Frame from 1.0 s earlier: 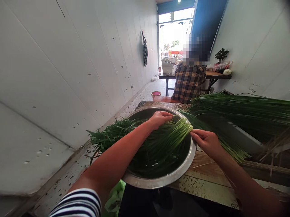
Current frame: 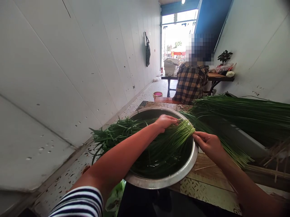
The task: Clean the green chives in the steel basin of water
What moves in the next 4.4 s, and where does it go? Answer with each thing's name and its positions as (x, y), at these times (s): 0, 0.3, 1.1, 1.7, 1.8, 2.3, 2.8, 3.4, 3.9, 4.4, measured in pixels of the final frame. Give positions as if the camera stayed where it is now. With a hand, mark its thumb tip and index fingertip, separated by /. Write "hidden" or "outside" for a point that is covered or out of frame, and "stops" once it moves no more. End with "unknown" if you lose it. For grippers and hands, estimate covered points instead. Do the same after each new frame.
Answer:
left hand: (178, 121)/(179, 121) (180, 121)/(180, 121) (181, 123)/(180, 121) (170, 125)/(173, 125) (170, 126)/(172, 126) (172, 119)/(173, 120) (179, 120)/(179, 120) (179, 121)/(178, 120) (179, 123)/(181, 121) (167, 121)/(168, 120)

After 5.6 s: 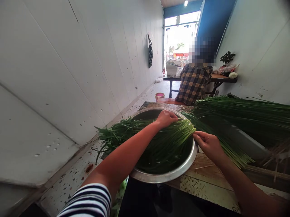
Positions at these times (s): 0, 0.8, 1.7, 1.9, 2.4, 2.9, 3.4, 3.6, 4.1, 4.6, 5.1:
bunch of green chives: (175, 137) (175, 138) (176, 138) (176, 138) (176, 138) (175, 138) (176, 137) (176, 133) (174, 127) (176, 131) (180, 122)
left hand: (177, 120)/(178, 120) (179, 120)/(179, 120) (179, 120)/(179, 120) (179, 120)/(179, 120) (179, 120)/(179, 120) (179, 120)/(179, 120) (178, 122)/(182, 122) (181, 118)/(183, 117) (157, 124)/(162, 123) (177, 116)/(180, 114) (193, 97)/(194, 95)
right hand: (193, 135)/(188, 134) (193, 135)/(188, 134) (193, 135)/(188, 134) (193, 135)/(189, 134) (193, 135)/(188, 134) (193, 135)/(189, 134) (194, 135)/(188, 135) (196, 134)/(191, 131) (202, 121)/(196, 119) (203, 129)/(195, 125) (216, 115)/(206, 115)

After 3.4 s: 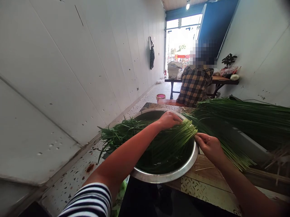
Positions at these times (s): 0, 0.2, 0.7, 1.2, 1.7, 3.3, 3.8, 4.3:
bunch of green chives: (177, 138) (177, 134) (175, 128) (177, 132) (182, 122) (185, 141) stops
left hand: (179, 123)/(184, 123) (182, 120)/(184, 119) (158, 124)/(164, 124) (178, 117)/(181, 115) (194, 99)/(196, 96) (191, 127)/(192, 130) (190, 130)/(190, 135) (190, 129)/(192, 125)
right hand: (195, 136)/(189, 136) (197, 135)/(192, 133) (203, 122)/(197, 121) (204, 130)/(196, 126) (217, 117)/(207, 117) (217, 139)/(218, 143) unknown

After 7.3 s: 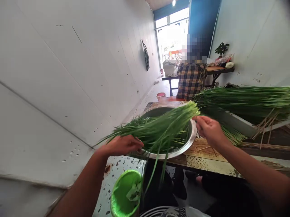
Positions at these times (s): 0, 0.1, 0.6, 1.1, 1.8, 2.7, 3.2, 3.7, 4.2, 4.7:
bunch of green chives: (165, 125) (168, 129) (174, 121) (181, 131) (179, 123) stops
left hand: (137, 146)/(141, 147) (136, 143)/(140, 147) (176, 146)/(178, 152) (168, 118)/(169, 117) (173, 116)/(174, 117) (183, 111)/(183, 110) stops

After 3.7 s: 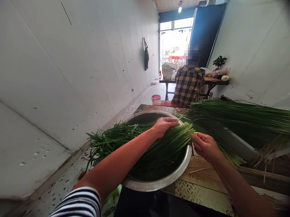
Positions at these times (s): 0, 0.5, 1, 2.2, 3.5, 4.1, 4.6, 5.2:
left hand: (178, 123)/(178, 121) (179, 124)/(178, 121) (179, 124)/(181, 121) (164, 123)/(165, 122) (177, 124)/(177, 121) (177, 121)/(177, 120) (177, 122)/(177, 121) (178, 123)/(179, 122)

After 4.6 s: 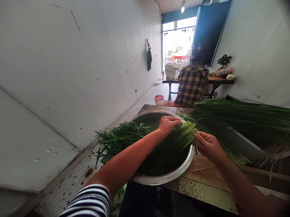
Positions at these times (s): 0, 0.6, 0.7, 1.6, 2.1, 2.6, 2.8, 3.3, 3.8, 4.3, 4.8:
left hand: (181, 121)/(180, 120) (181, 122)/(182, 121) (182, 122)/(183, 121) (160, 125)/(160, 125) (163, 124)/(165, 124) (160, 123)/(162, 123) (156, 129)/(158, 128) (163, 126)/(164, 125) (166, 122)/(167, 123) (178, 120)/(179, 119) (180, 121)/(180, 120)

